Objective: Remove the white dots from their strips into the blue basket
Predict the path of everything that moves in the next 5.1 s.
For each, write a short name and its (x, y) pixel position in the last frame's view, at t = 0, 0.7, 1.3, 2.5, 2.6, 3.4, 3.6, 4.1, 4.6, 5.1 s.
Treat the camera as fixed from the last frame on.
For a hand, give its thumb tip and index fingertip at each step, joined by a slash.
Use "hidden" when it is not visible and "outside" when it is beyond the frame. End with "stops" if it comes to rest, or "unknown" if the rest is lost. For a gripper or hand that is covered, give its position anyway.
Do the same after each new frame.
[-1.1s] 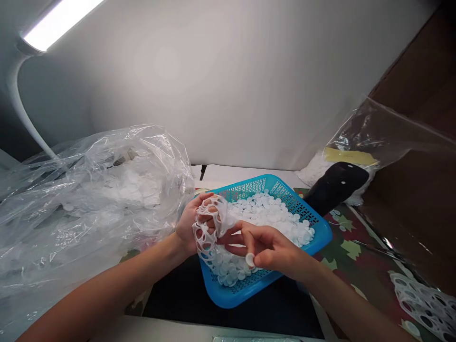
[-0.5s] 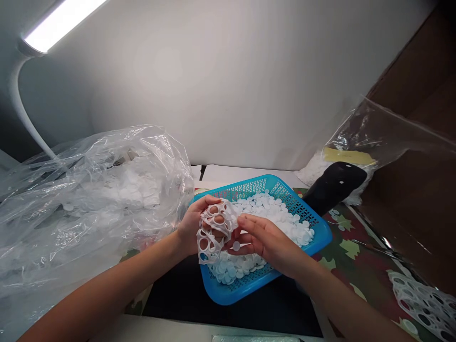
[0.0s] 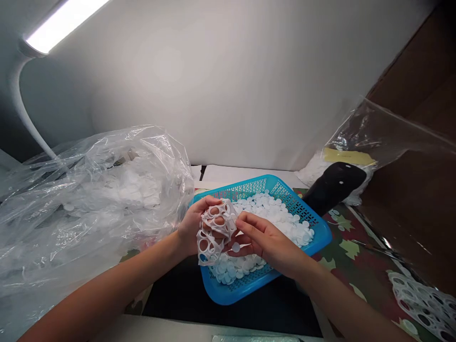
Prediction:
white perforated plastic strip: (216, 230) (227, 231) (231, 240) (225, 221) (225, 220) (229, 224) (229, 223) stops
left hand: (220, 203)/(207, 217) (240, 210)/(232, 218) (250, 220)/(242, 239) (227, 199)/(225, 209) (227, 198)/(224, 209) (246, 216)/(240, 225) (243, 212)/(241, 219) (240, 205)/(234, 216) (239, 202)/(235, 211) (239, 206)/(231, 217)
right hand: (237, 221)/(235, 233) (248, 216)/(253, 227) (247, 221)/(260, 235) (262, 231)/(275, 244) (258, 222)/(270, 237) (244, 222)/(245, 231) (246, 223)/(249, 232) (247, 219)/(253, 228) (241, 224)/(248, 221) (237, 224)/(242, 233)

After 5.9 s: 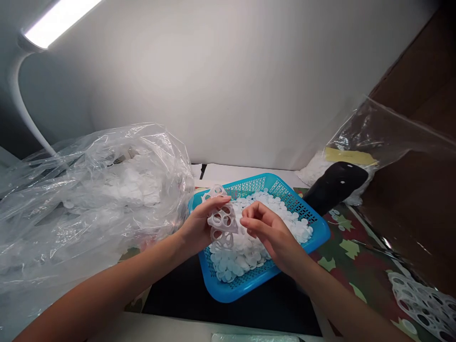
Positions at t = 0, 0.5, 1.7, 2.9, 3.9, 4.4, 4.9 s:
white perforated plastic strip: (223, 222) (225, 224) (222, 224) (216, 216) (220, 240) (224, 236) (239, 234)
left hand: (230, 196)/(225, 209) (241, 213)/(234, 221) (238, 206)/(230, 215) (225, 192)/(219, 212) (238, 223)/(236, 225) (243, 216)/(238, 220) (248, 209)/(245, 220)
right hand: (245, 220)/(253, 224) (238, 222)/(244, 236) (238, 229)/(244, 240) (251, 249)/(263, 255) (239, 223)/(236, 236) (242, 219)/(238, 221) (260, 203)/(261, 208)

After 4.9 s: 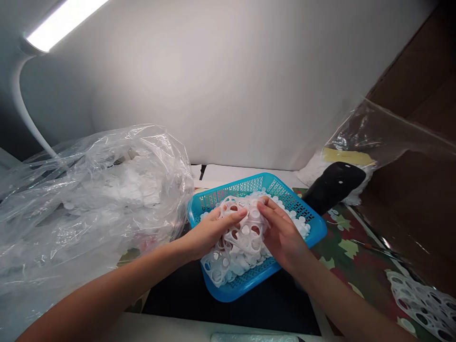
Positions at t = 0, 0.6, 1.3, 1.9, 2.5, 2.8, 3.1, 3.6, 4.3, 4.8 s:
white perforated plastic strip: (238, 234) (237, 234) (235, 242) (233, 239) (220, 230) (227, 240) (231, 243) (228, 239) (235, 235) (234, 239)
left hand: (247, 210)/(245, 221) (246, 213)/(240, 221) (245, 220)/(241, 233) (240, 220)/(240, 234) (228, 206)/(221, 219) (242, 212)/(238, 234) (234, 221)/(237, 240) (240, 220)/(238, 238) (244, 214)/(251, 239) (240, 218)/(241, 237)
right hand: (259, 203)/(260, 208) (252, 208)/(258, 210) (242, 218)/(252, 233) (242, 220)/(249, 234) (252, 232)/(267, 243) (246, 214)/(250, 222) (242, 217)/(246, 233) (245, 215)/(256, 233) (246, 210)/(253, 225) (241, 215)/(245, 232)

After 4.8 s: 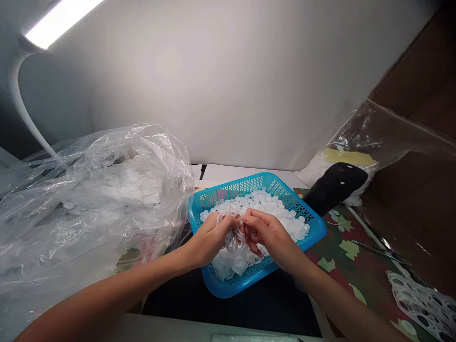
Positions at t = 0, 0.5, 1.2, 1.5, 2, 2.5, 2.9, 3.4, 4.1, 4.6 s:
white perforated plastic strip: (234, 239) (223, 231) (229, 231) (230, 231) (224, 226) (222, 221) (230, 224) (231, 226) (228, 223) (230, 235)
small white dot: hidden hidden hidden hidden (240, 229) (247, 236) hidden hidden hidden hidden
left hand: (241, 219)/(241, 237) (229, 206)/(225, 216) (236, 207)/(239, 225) (235, 207)/(230, 223) (230, 201)/(226, 212) (228, 199)/(221, 214) (237, 200)/(233, 216) (240, 203)/(234, 223) (236, 197)/(235, 209) (243, 210)/(242, 227)
right hand: (242, 215)/(246, 233) (248, 225)/(253, 240) (240, 216)/(246, 236) (237, 223)/(246, 235) (244, 230)/(253, 235) (254, 237)/(255, 238) (249, 211)/(252, 225) (241, 218)/(248, 233) (256, 208)/(260, 203) (243, 215)/(250, 234)

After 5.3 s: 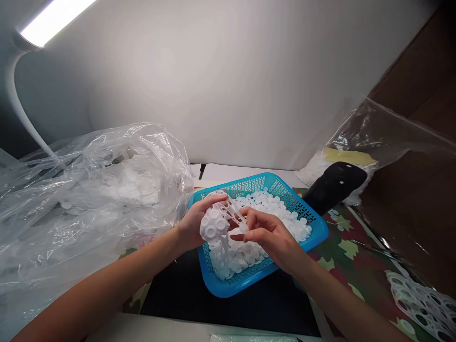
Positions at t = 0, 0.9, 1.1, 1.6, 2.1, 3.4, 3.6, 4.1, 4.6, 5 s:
white perforated plastic strip: (217, 225) (226, 221) (226, 223) (225, 222) (220, 219) (226, 217) (225, 217) (229, 224) (224, 219) (220, 216)
left hand: (229, 195)/(228, 211) (243, 214)/(239, 221) (243, 214)/(238, 222) (243, 216)/(238, 224) (232, 199)/(224, 205) (237, 214)/(234, 223) (233, 213)/(237, 227) (236, 217)/(236, 232) (227, 207)/(227, 214) (222, 201)/(218, 210)
right hand: (246, 236)/(255, 239) (245, 220)/(252, 233) (246, 213)/(253, 232) (244, 220)/(245, 233) (245, 227)/(257, 238) (234, 225)/(244, 233) (238, 225)/(241, 233) (236, 227)/(245, 235) (244, 232)/(253, 238) (253, 240)/(266, 245)

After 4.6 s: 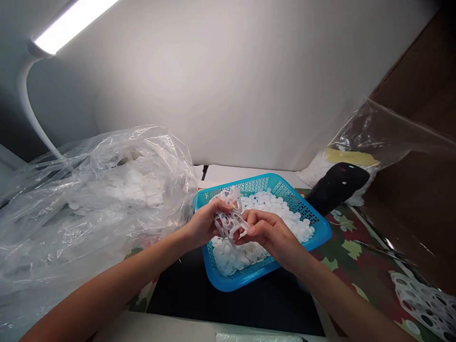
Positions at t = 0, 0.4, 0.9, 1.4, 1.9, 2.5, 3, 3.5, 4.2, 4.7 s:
white perforated plastic strip: (229, 219) (225, 216) (231, 214) (228, 209) (229, 209) (232, 211) (227, 206) (231, 209) stops
left hand: (231, 207)/(231, 214) (227, 201)/(222, 210) (231, 217)/(231, 214) (240, 215)/(235, 216) (240, 219)/(238, 221) (238, 224)/(238, 225) (227, 207)/(232, 209) (244, 222)/(239, 219) (238, 223)/(236, 224) (230, 212)/(228, 208)
right hand: (249, 231)/(258, 237) (258, 240)/(271, 244) (249, 215)/(254, 221) (248, 219)/(249, 220) (242, 217)/(248, 230) (243, 228)/(248, 234) (251, 239)/(263, 247) (243, 219)/(249, 227) (240, 225)/(246, 229) (253, 232)/(258, 234)

